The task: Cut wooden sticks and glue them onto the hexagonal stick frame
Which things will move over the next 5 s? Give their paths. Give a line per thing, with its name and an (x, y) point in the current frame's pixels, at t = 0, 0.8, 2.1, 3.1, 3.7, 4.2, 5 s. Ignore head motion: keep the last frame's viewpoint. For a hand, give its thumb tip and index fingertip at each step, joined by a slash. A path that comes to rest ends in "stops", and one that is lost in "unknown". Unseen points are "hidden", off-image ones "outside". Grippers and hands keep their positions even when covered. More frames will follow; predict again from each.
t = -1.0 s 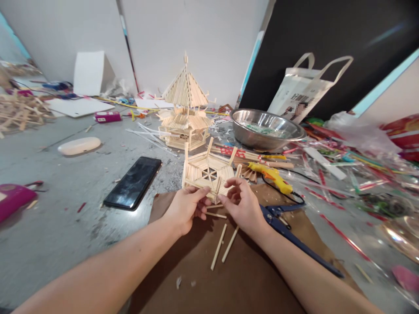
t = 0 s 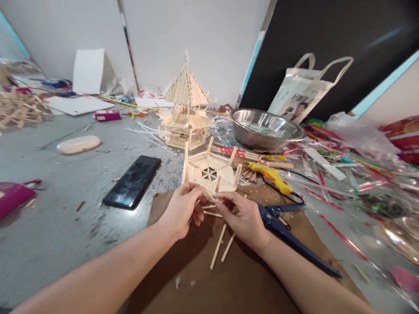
left hand: (206, 187)/(203, 190) (204, 187)/(204, 189) (202, 186)/(202, 187) (202, 185)/(201, 186) (202, 186)/(201, 186) (202, 185)/(201, 186) (186, 186)/(186, 189)
right hand: (219, 204)/(215, 197) (214, 204)/(212, 189) (214, 198)/(211, 189) (214, 196)/(214, 193) (215, 197)/(214, 195) (215, 196)/(215, 196) (215, 195)/(213, 193)

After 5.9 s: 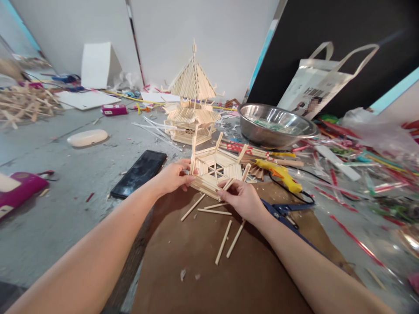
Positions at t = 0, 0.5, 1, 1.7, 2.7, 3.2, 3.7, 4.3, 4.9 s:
left hand: (196, 179)/(199, 176) (193, 185)/(200, 174) (198, 182)/(201, 178) (188, 185)/(197, 173) (199, 184)/(197, 183) (199, 185)/(197, 183) (198, 185)/(198, 183) (198, 185)/(197, 183) (191, 187)/(199, 175)

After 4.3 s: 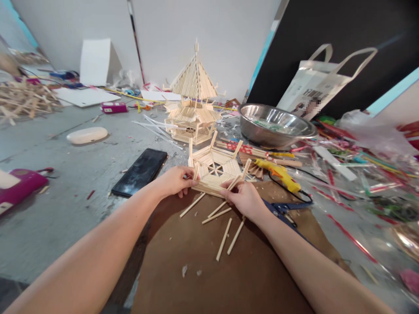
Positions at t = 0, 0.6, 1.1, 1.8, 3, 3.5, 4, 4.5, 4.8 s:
left hand: (199, 183)/(198, 181) (192, 185)/(200, 174) (199, 188)/(205, 182) (198, 193)/(207, 180) (195, 181)/(193, 187) (206, 178)/(201, 187) (207, 178)/(202, 188) (206, 192)/(207, 184) (209, 188)/(207, 186)
right hand: (222, 191)/(219, 189) (226, 189)/(225, 189) (230, 188)/(230, 186) (233, 187)/(233, 188) (234, 186)/(234, 186) (235, 186)/(235, 187) (235, 187)/(235, 186) (234, 187)/(235, 188) (233, 189)/(233, 189)

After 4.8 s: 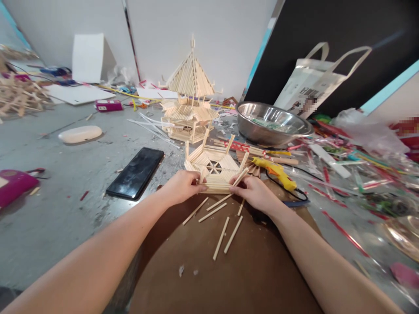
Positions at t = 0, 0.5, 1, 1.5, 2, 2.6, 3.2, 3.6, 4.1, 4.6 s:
left hand: (206, 187)/(204, 185) (204, 186)/(202, 186) (204, 186)/(203, 187) (205, 186)/(203, 187) (204, 189)/(204, 182) (201, 188)/(204, 181) (202, 185)/(200, 186) (203, 186)/(200, 187) (201, 188)/(202, 184) (185, 162)/(180, 174)
right hand: (230, 188)/(230, 188) (231, 189)/(229, 189) (231, 189)/(229, 189) (231, 189)/(229, 189) (231, 191)/(227, 186) (230, 189)/(227, 186) (229, 189)/(227, 189) (229, 188)/(227, 188) (228, 190)/(227, 187) (265, 173)/(266, 181)

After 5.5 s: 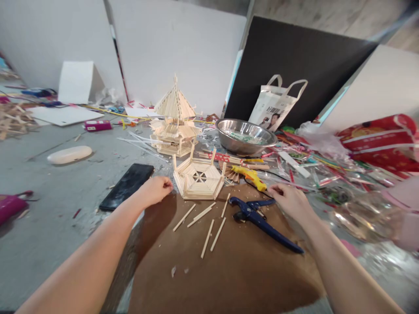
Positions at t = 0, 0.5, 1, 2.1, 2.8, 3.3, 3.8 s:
yellow hot glue gun: (251, 176) (250, 173) (263, 166) (258, 167) (220, 188) stops
left hand: (173, 188)/(172, 190) (188, 195)/(182, 197) (177, 185)/(173, 189) (185, 193)/(184, 195) stops
right hand: (271, 190)/(269, 191) (252, 178)/(255, 183) (256, 180)/(259, 180) (251, 182)/(245, 174) (220, 196)/(217, 196) unknown

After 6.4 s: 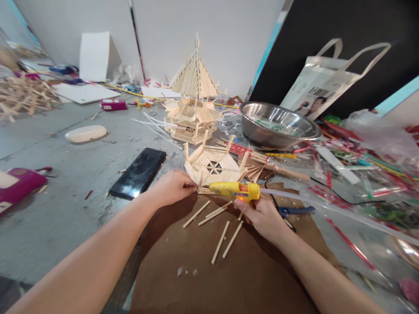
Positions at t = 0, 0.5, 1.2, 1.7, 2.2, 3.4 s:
yellow hot glue gun: (237, 191) (248, 197) (264, 205) (260, 206) stops

